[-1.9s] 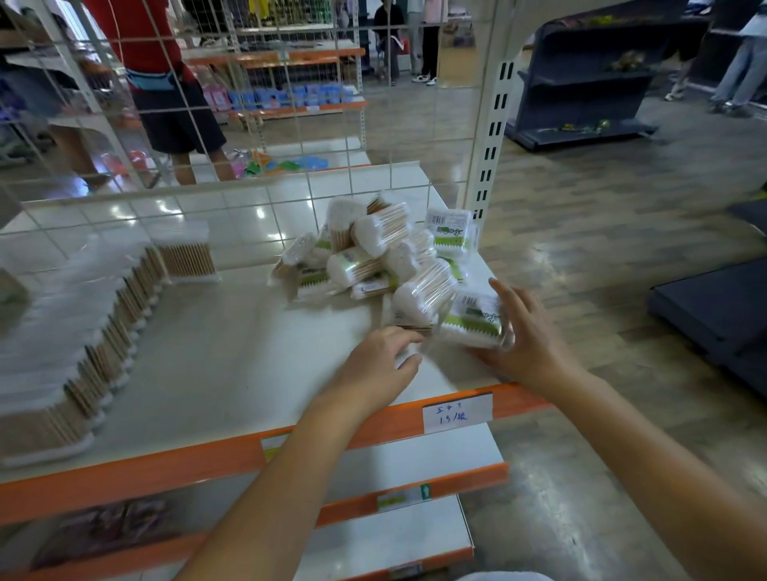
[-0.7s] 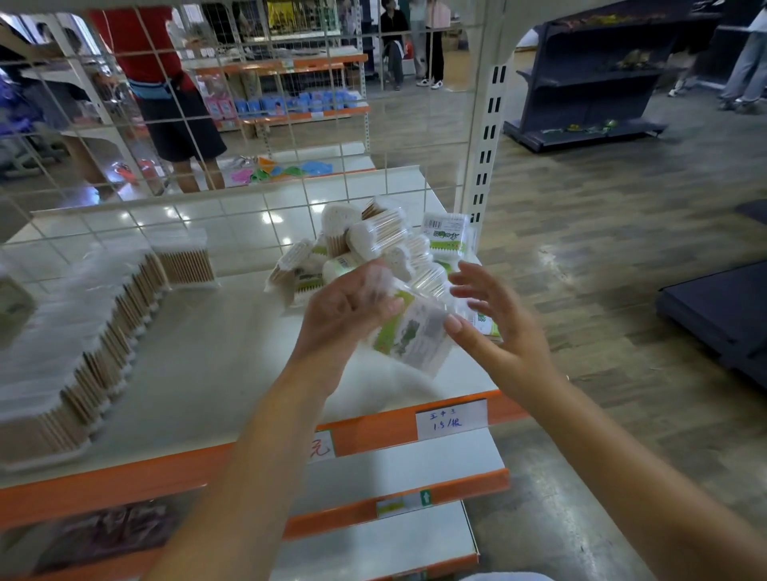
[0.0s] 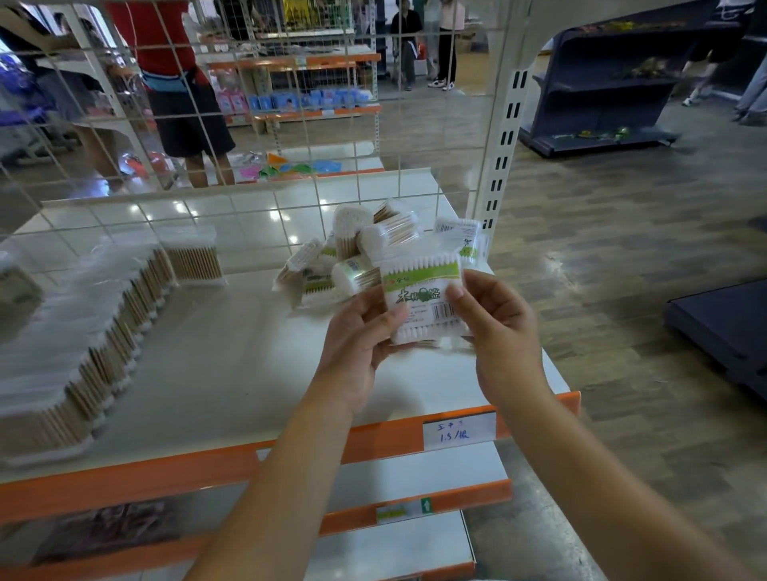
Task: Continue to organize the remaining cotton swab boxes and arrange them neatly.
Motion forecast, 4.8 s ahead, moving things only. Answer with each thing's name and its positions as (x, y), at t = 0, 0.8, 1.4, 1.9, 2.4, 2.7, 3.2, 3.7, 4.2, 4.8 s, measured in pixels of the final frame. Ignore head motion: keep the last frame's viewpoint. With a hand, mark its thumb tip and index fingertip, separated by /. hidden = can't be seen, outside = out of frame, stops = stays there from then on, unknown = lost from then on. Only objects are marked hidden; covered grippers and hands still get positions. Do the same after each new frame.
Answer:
flat cotton swab packet with green label: (423, 295) (322, 265) (208, 280) (189, 270) (197, 268) (196, 266) (194, 266) (194, 266) (188, 267) (187, 267)
left hand: (409, 313)/(414, 287) (331, 311)/(328, 283) (139, 301)/(155, 275) (100, 300)/(112, 288) (98, 312)/(114, 305) (90, 307)/(116, 308) (92, 308)/(118, 306) (92, 307)/(118, 306) (97, 308)/(117, 305) (118, 303)/(126, 299)
right hand: (451, 289)/(451, 277) (311, 290)/(326, 280) (212, 292)/(211, 275) (195, 274)/(203, 267) (211, 289)/(213, 268) (215, 285)/(222, 267) (207, 282)/(217, 267) (207, 282)/(218, 267) (201, 278)/(212, 265) (202, 288)/(220, 269)

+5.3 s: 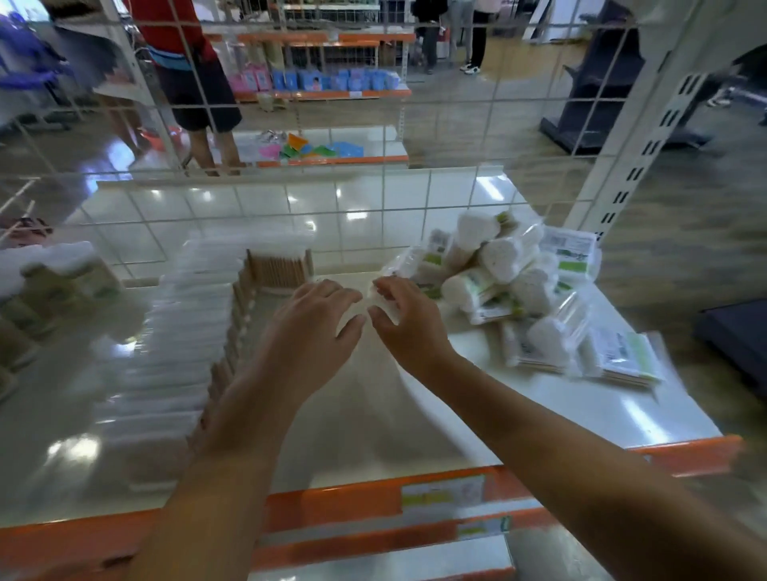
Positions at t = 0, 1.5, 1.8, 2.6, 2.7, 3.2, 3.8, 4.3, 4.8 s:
clear plastic tub of cotton swabs: (560, 332) (567, 340) (571, 350) (597, 365) (604, 366) (617, 349) (562, 349) (378, 299) (29, 302)
left hand: (363, 311)/(361, 286) (539, 355)/(531, 333) (552, 373)/(547, 348) (621, 376)/(594, 329) (620, 380)/(598, 332) (639, 379)/(608, 323) (574, 377)/(538, 304) (344, 357)/(308, 275) outside
right hand: (372, 305)/(374, 279) (605, 338)/(556, 313) (592, 362)/(586, 323) (625, 358)/(602, 344) (627, 362)/(617, 340) (626, 354)/(633, 326) (556, 372)/(592, 297) (352, 315)/(389, 235) outside/(20, 243)

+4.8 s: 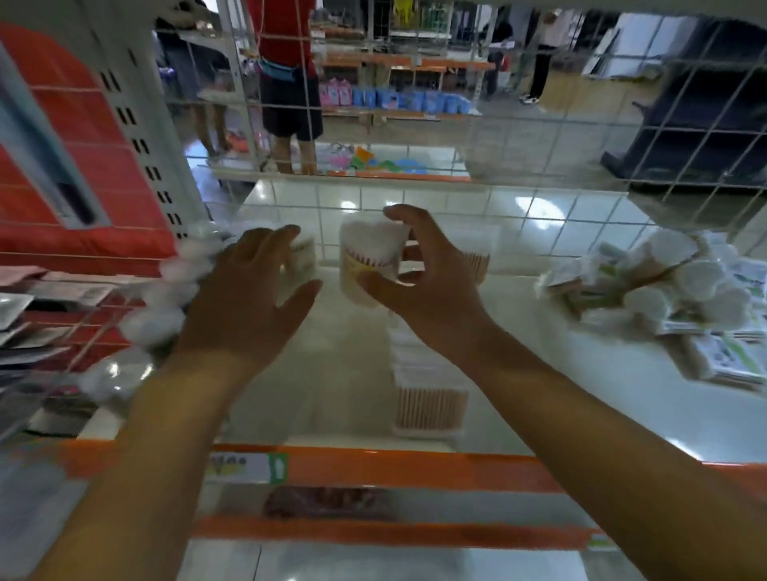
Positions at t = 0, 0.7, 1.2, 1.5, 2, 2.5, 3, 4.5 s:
clear plastic tub of cotton swabs: (370, 260) (281, 263) (275, 265) (274, 266) (274, 270) (274, 273) (274, 277) (321, 267)
left hand: (318, 277)/(294, 228) (255, 250)/(251, 229) (256, 245)/(259, 238) (256, 249)/(258, 252) (257, 252)/(262, 249) (255, 252)/(262, 243) (261, 258)/(266, 248) (696, 298)/(691, 256)
right hand: (357, 275)/(381, 212) (261, 274)/(292, 240) (271, 255)/(289, 233) (275, 255)/(287, 235) unknown

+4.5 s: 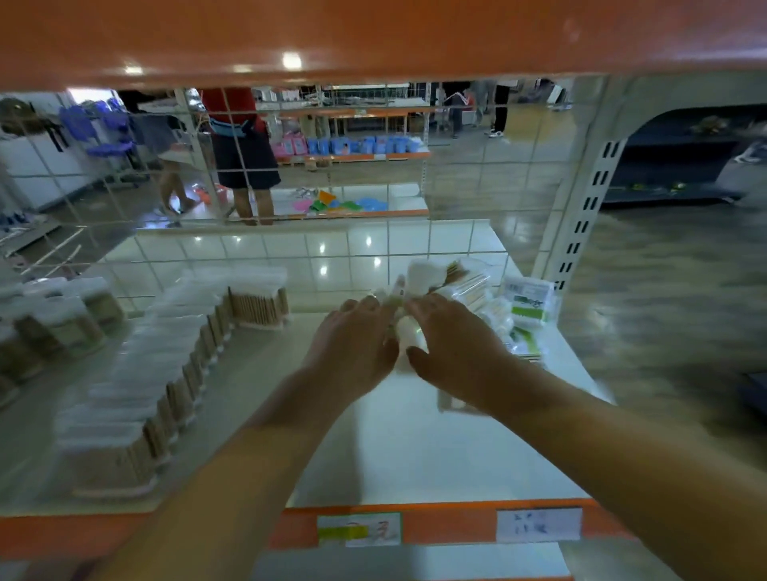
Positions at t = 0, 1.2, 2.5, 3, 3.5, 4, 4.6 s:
flat cotton swab packet with green label: hidden (592, 416) (481, 381) (414, 370) (312, 340) (252, 311) (254, 313)
left hand: (398, 328)/(403, 286) (571, 407)/(571, 377) (479, 396)/(477, 354) (411, 404)/(403, 361) (252, 343)/(260, 317) (153, 361)/(172, 367) (153, 364)/(171, 373)
right hand: (409, 338)/(397, 292) (631, 449)/(628, 415) (510, 399)/(511, 373) (394, 389)/(404, 355) (309, 344)/(305, 318) (261, 307)/(266, 289) (263, 298)/(263, 285)

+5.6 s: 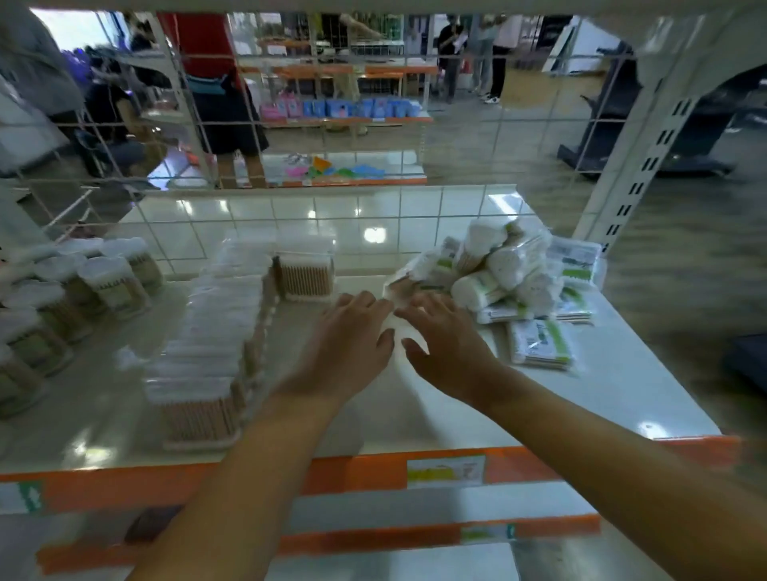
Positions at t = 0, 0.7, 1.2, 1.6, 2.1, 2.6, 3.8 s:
clear plastic tub of cotton swabs: (518, 259) (518, 259) (518, 259) (514, 269) (507, 271) (514, 305) (526, 301)
left hand: (393, 321)/(397, 294) (516, 334)/(517, 314) (504, 299)/(506, 274) (497, 310)/(490, 299) (494, 309)/(489, 288) (519, 318)/(505, 282) (556, 342)/(520, 278)
right hand: (404, 340)/(396, 313) (528, 339)/(513, 316) (536, 268)/(516, 227) (531, 278)/(514, 248) (520, 281)/(523, 251) (518, 299)/(521, 285) (527, 299)/(535, 272)

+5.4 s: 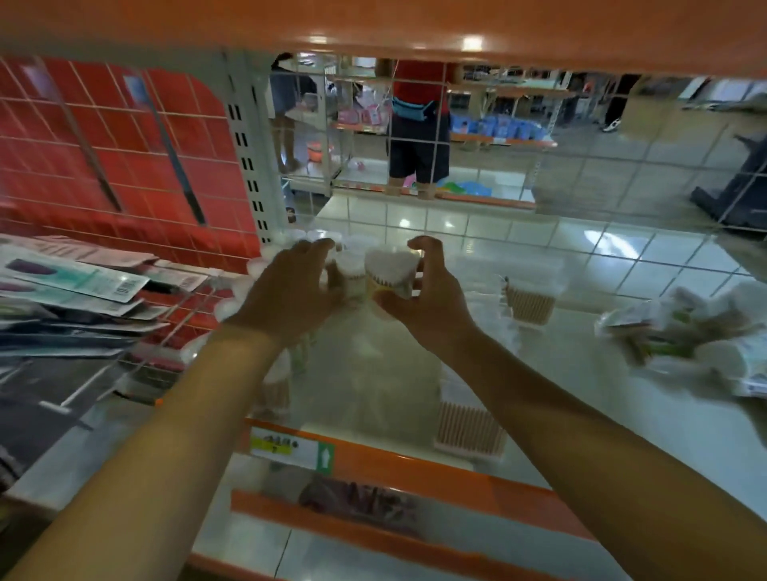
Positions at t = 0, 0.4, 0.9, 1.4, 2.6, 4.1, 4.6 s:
clear plastic tub of cotton swabs: (391, 274) (340, 296) (341, 285) (336, 282) (382, 298) hidden hidden
left hand: (347, 284)/(336, 236) (304, 278)/(320, 261) (303, 285)/(315, 277) (307, 283)/(313, 274) (514, 328)/(514, 286) outside outside
right hand: (373, 291)/(404, 241) (327, 304)/(354, 271) (340, 305)/(361, 267) (333, 296)/(360, 255) (548, 333)/(544, 280) outside outside

